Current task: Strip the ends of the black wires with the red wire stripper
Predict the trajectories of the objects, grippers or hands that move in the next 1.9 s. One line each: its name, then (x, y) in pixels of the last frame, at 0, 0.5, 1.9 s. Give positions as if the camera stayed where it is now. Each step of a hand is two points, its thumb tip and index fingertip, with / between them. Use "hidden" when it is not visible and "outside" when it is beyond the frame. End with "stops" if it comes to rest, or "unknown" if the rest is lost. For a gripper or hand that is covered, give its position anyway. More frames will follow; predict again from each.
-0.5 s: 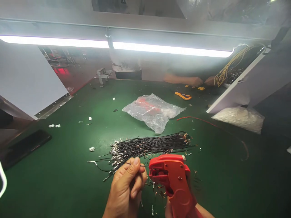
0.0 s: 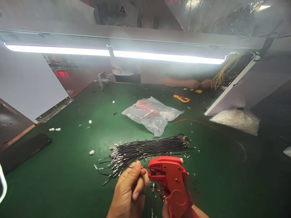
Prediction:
single black wire: (129, 167) (127, 172) (121, 178)
left hand: (142, 159)/(145, 172) (141, 168)/(139, 182) (149, 177)/(140, 189)

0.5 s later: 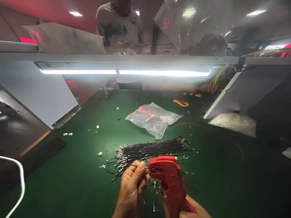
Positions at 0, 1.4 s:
left hand: (143, 162)/(142, 175) (149, 167)/(143, 178)

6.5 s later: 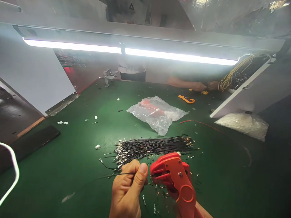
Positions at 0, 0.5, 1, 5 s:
red wire stripper: hidden (176, 179) (186, 175) (202, 161)
single black wire: (116, 174) (120, 180) (124, 187) (152, 190)

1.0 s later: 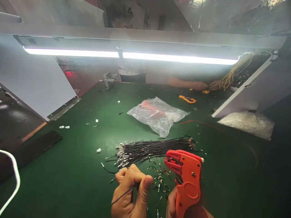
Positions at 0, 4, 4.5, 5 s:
red wire stripper: (189, 179) (205, 165) hidden hidden
single black wire: (125, 194) (154, 196) (156, 190) (148, 199)
left hand: (148, 177)/(149, 192) (160, 185)/(164, 190) (160, 181)/(163, 190) (149, 182)/(157, 188)
right hand: (187, 217)/outside (218, 203)/(184, 176) unknown

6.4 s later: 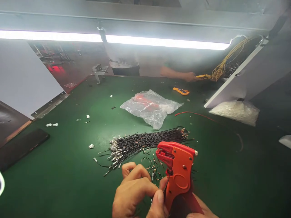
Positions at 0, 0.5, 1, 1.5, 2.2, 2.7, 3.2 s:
red wire stripper: (180, 171) (177, 171) (177, 170) (178, 170) (193, 157) (192, 161) (192, 158)
single black wire: (164, 191) (166, 189) (167, 187) (166, 185) (155, 191) (153, 189) (153, 174)
left hand: (150, 189)/(159, 206) (153, 190)/(161, 209) (155, 189)/(161, 204) (153, 185)/(159, 202) (155, 179)/(160, 191) (155, 177)/(158, 191) (160, 171)/(158, 182)
right hand: outside/(159, 198) (185, 217)/(165, 207) (182, 207)/(175, 209) (183, 205)/(175, 211) (201, 192)/(170, 167) (194, 201)/(169, 178) (196, 197)/(168, 180)

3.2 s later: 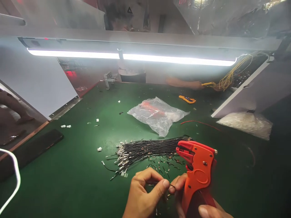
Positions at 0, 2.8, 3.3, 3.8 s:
red wire stripper: (199, 168) hidden hidden (176, 179)
single black wire: (160, 182) (129, 167) (126, 165) (128, 162)
left hand: (167, 179)/(165, 190) (146, 164)/(145, 172) (144, 163)/(145, 172) (147, 160)/(148, 174)

